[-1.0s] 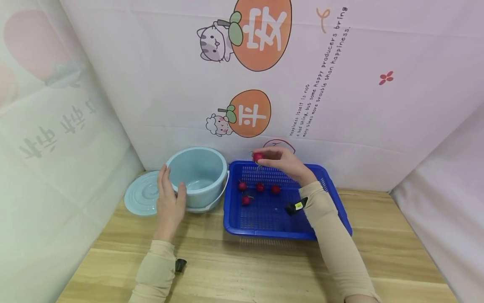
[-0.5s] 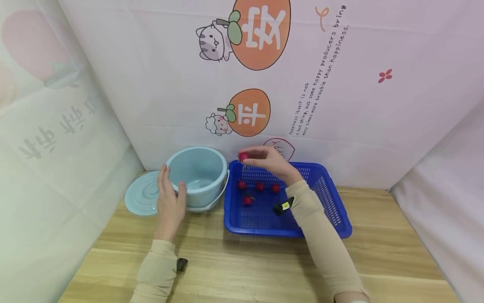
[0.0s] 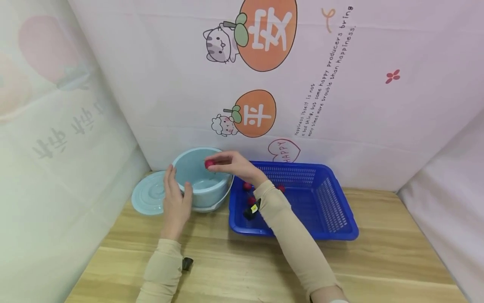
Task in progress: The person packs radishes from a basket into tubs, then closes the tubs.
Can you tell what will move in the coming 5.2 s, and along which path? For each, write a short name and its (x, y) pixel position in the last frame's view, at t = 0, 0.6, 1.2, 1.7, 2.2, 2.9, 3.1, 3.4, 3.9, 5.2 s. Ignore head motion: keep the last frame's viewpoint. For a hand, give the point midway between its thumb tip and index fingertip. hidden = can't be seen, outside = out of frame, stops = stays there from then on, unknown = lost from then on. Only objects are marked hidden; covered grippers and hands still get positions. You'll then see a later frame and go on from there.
red radish: (209, 164) (207, 164) (206, 179) stops
right hand: (215, 164) (211, 166) (210, 181) (207, 179) (204, 170) (208, 176) (208, 175) (221, 166) (273, 162) (254, 203)

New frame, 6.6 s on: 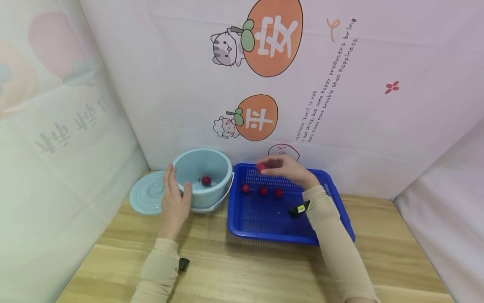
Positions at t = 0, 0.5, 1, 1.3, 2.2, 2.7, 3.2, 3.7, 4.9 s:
red radish: (262, 167) (271, 158) (253, 158) (234, 160) (206, 165) (207, 167) (205, 173) (205, 177) hidden
right hand: (264, 169) (274, 159) (256, 159) (237, 160) (209, 166) (209, 167) (206, 176) (206, 181) (202, 173)

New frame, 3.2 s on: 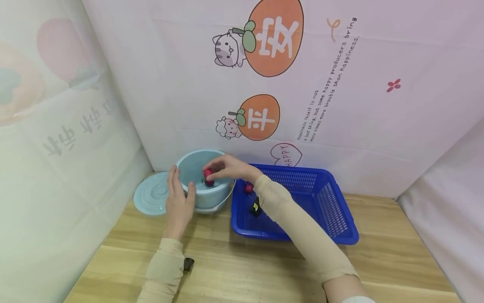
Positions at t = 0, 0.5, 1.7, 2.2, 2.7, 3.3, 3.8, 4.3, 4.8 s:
red radish: (208, 173) (208, 177) hidden (198, 188) stops
right hand: (209, 176) (210, 181) (206, 173) (212, 172) (214, 172) (252, 162) (283, 167) (282, 184) (280, 196)

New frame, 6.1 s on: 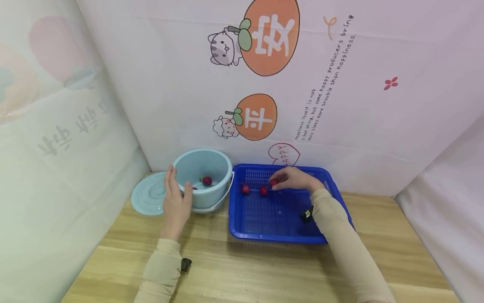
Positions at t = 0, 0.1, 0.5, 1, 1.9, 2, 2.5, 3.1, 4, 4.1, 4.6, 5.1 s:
red radish: (274, 183) (273, 178) (277, 165) (277, 164) (216, 170) (216, 170) (216, 171) (211, 176) (205, 191) stops
right hand: (276, 186) (276, 181) (280, 167) (279, 165) (220, 171) (219, 171) (218, 173) (213, 180) (212, 180) (212, 179) (212, 179) (216, 174)

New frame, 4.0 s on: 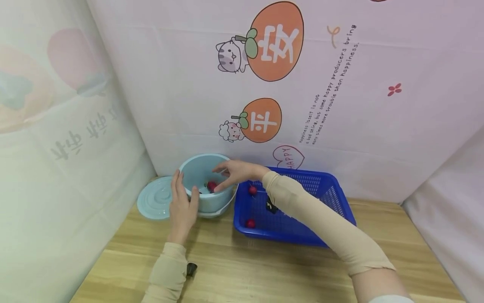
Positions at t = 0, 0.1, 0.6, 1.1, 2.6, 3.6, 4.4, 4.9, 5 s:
right hand: (218, 181) (218, 180) (218, 180) (222, 175) (245, 169) (261, 180) (254, 190) stops

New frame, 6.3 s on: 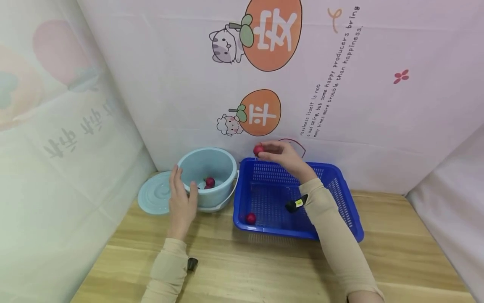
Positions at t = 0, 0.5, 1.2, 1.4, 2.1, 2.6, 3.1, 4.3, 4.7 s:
red radish: (259, 150) (259, 150) (225, 160) (222, 161) (222, 162) (218, 170) (216, 173) (216, 184) (216, 184)
right hand: (263, 152) (264, 152) (231, 161) (226, 162) (226, 163) (221, 172) (219, 177) (229, 173) (251, 175)

